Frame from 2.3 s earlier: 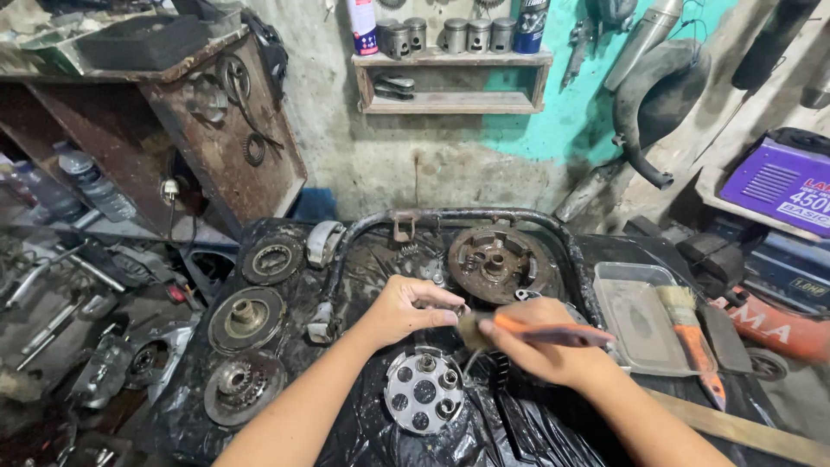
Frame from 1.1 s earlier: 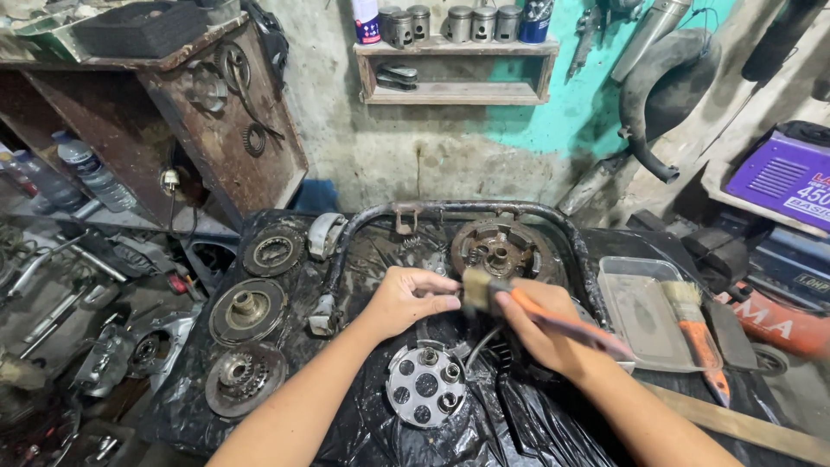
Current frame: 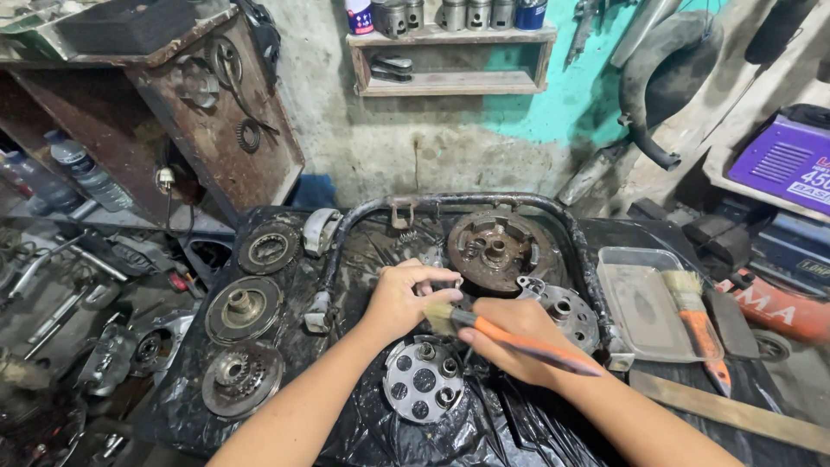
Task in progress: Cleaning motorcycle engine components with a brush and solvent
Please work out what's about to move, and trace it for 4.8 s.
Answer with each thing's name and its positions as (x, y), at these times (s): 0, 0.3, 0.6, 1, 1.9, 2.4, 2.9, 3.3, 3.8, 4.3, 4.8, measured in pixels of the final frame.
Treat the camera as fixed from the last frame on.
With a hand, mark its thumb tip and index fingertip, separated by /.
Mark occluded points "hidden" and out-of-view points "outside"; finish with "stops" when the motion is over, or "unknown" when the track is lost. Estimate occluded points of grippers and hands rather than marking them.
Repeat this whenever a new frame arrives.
orange-handled paintbrush: (506, 339) (524, 298) (528, 315) (528, 316) (534, 300) (534, 307) (544, 310) (540, 311) (518, 332) (499, 329) (521, 321)
small dark metal nut: (458, 282) (456, 280) (459, 280) (453, 283) (440, 291) (419, 290) (419, 296) (419, 301) (430, 300) (438, 308) (436, 310)
left hand: (459, 297)/(455, 274) (457, 293)/(454, 269) (454, 293)/(456, 270) (459, 295)/(459, 271) (439, 278)/(460, 276) (407, 240)/(450, 252) (409, 240)/(435, 288) (409, 242)/(447, 283) (406, 241)/(469, 265) (409, 245)/(475, 272) (403, 242)/(476, 274)
right hand: (461, 328)/(490, 339) (494, 283)/(516, 304) (489, 296)/(514, 323) (478, 300)/(505, 327) (499, 278)/(516, 315) (506, 287)/(517, 320) (514, 291)/(517, 324) (508, 291)/(511, 325) (475, 317)/(500, 329) (462, 317)/(490, 325) (481, 308)/(511, 318)

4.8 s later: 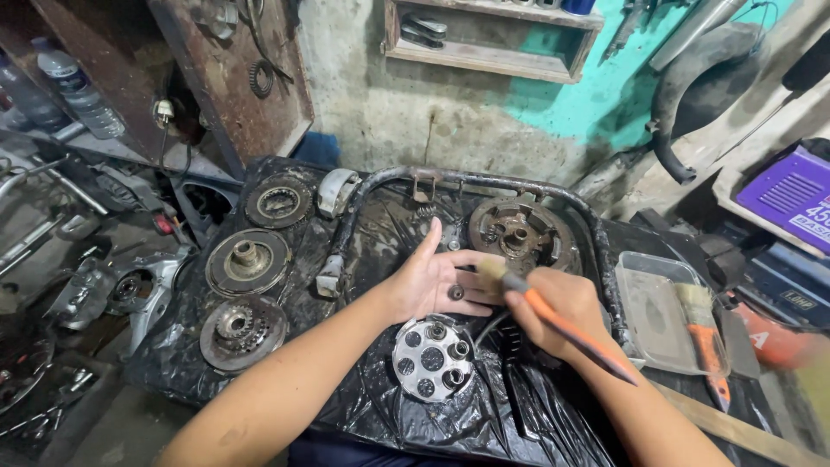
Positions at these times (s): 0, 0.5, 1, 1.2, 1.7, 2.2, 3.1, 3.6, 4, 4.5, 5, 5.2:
orange-handled paintbrush: (547, 315) (527, 326) (522, 329) (523, 306) (532, 302) (527, 301) (501, 324) (535, 305) (547, 303) (554, 306) (559, 292) (561, 313)
small dark metal nut: (455, 292) (455, 289) (455, 290) (455, 291) (455, 288) (456, 287) hidden hidden hidden (482, 260) stops
left hand: (432, 217)/(501, 260) (441, 220)/(502, 260) (441, 221)/(501, 261) (440, 219)/(500, 260) (443, 222)/(497, 260) (445, 223)/(498, 261) (447, 226)/(502, 265) (474, 257)/(489, 261) (479, 266)/(485, 265) (478, 267)/(478, 257) stops
right hand: (507, 296)/(535, 311) (493, 311)/(517, 319) (482, 317)/(507, 322) (496, 295)/(522, 309) (497, 290)/(518, 301) (497, 286)/(520, 304) (466, 311)/(493, 318) (500, 284)/(527, 311) (510, 279)/(536, 307) (517, 277)/(530, 291) (529, 267)/(546, 281) (523, 288)/(544, 304)

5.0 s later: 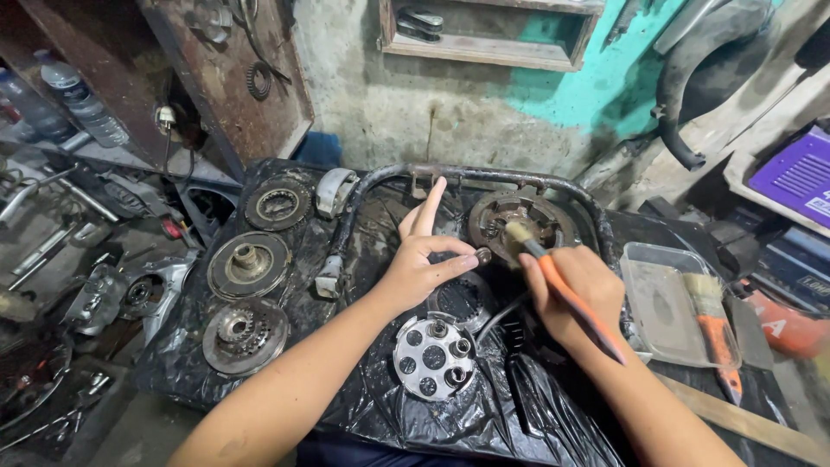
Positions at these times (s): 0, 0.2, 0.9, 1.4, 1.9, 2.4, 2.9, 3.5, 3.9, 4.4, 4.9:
orange-handled paintbrush: (559, 285) (561, 307) (570, 302) (575, 308) (572, 288) (579, 291) (584, 294) (583, 293) (592, 292) stops
small dark metal nut: (482, 256) (481, 258) (480, 257) (488, 265) (470, 304) (451, 344) (432, 385) stops
left hand: (474, 264)/(476, 253) (475, 265)/(479, 254) (476, 266)/(477, 256) (489, 266)/(481, 258) (463, 319)/(445, 324) (438, 365)/(445, 352) (407, 386)/(419, 390) (406, 389)/(409, 395) (406, 386)/(425, 394) (430, 274)/(425, 275) (457, 251)/(447, 242)
right hand: (528, 261)/(546, 274) (521, 282)/(544, 298) (535, 272)/(538, 279) (538, 277)/(543, 292) (537, 262)/(565, 297) (541, 259)/(572, 298) (544, 260)/(572, 298) (543, 260)/(575, 299) (551, 257)/(584, 298) (556, 252)/(579, 291) (557, 252)/(579, 289)

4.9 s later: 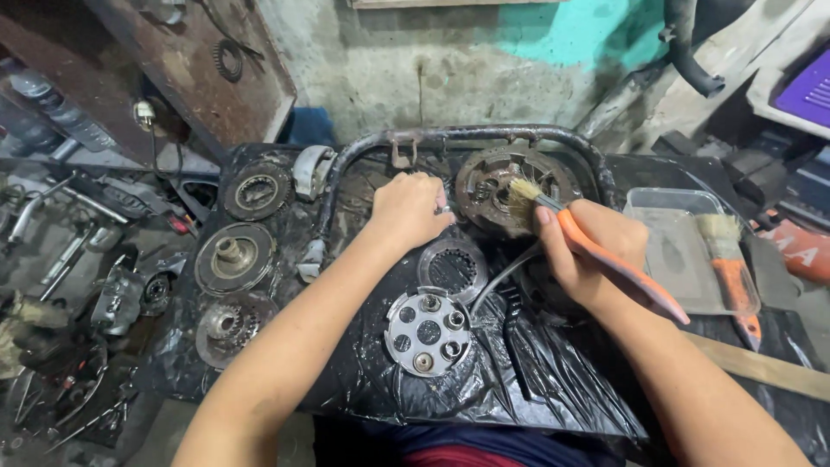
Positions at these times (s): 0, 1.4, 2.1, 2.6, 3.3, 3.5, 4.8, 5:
orange-handled paintbrush: (591, 249) (570, 255) (553, 261) (566, 249) (557, 244) (567, 262) (551, 276) (557, 271)
small silver metal nut: (440, 209) (354, 163) (439, 213) (458, 210) (469, 222) (467, 223) (465, 230) (467, 231)
left hand: (447, 217)/(435, 210) (352, 170)/(326, 127) (443, 214)/(416, 211) (453, 216)/(434, 196) (464, 230)/(459, 194) (461, 231)/(458, 196) (464, 234)/(460, 200) (462, 237)/(460, 206)
right hand: (544, 210)/(571, 248) (520, 223)/(537, 241) (505, 231)/(525, 249) (527, 217)/(537, 243) (521, 216)/(536, 233) (521, 230)/(540, 250) (504, 259)/(533, 274) (514, 245)/(534, 266)

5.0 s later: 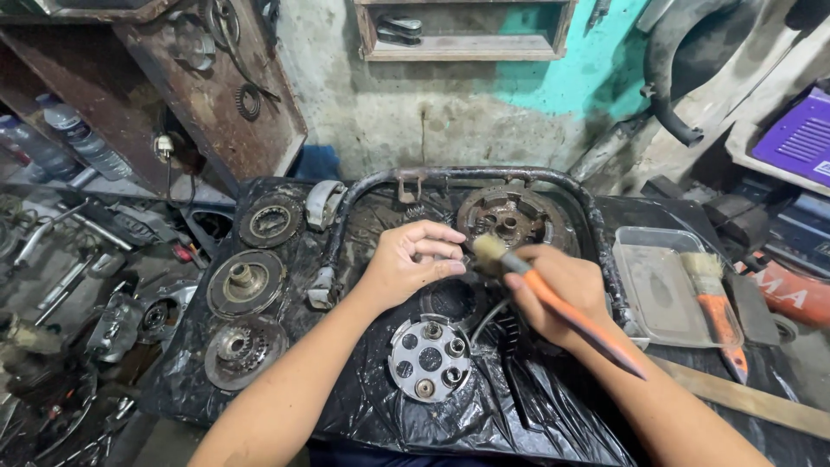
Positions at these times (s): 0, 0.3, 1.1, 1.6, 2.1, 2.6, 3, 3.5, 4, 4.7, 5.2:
orange-handled paintbrush: (552, 300) (544, 308) (558, 299) (567, 292) (562, 287) (576, 287) (566, 283) (560, 304) (647, 274) (603, 283) (560, 299)
right hand: (512, 275)/(531, 295) (499, 291)/(530, 308) (506, 284)/(531, 296) (522, 268)/(544, 286) (514, 267)/(540, 283) (534, 257)/(530, 268) (520, 259)/(539, 283) (508, 289)/(536, 311) (629, 235)/(611, 236) (567, 249)/(556, 261) (511, 285)/(538, 303)

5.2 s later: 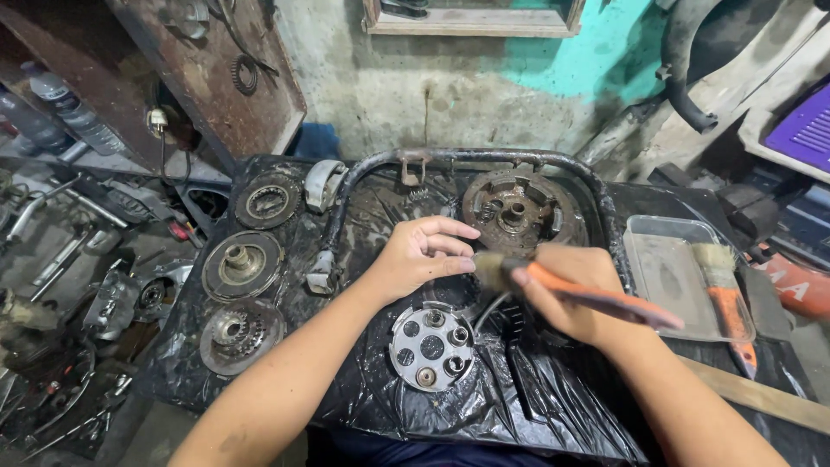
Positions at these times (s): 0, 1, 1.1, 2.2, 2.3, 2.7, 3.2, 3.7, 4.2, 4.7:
orange-handled paintbrush: (572, 291) (559, 295) (570, 285) (582, 279) (614, 274) (575, 288) (562, 299) (568, 290) (613, 274) (634, 272)
right hand: (521, 275)/(548, 293) (504, 293)/(537, 306) (520, 277)/(538, 290) (530, 256)/(550, 286) (577, 242)/(566, 268) (524, 280)/(554, 308) (506, 291)/(551, 311) (512, 284)/(547, 306) (566, 239)/(567, 277) (597, 233)/(584, 268)

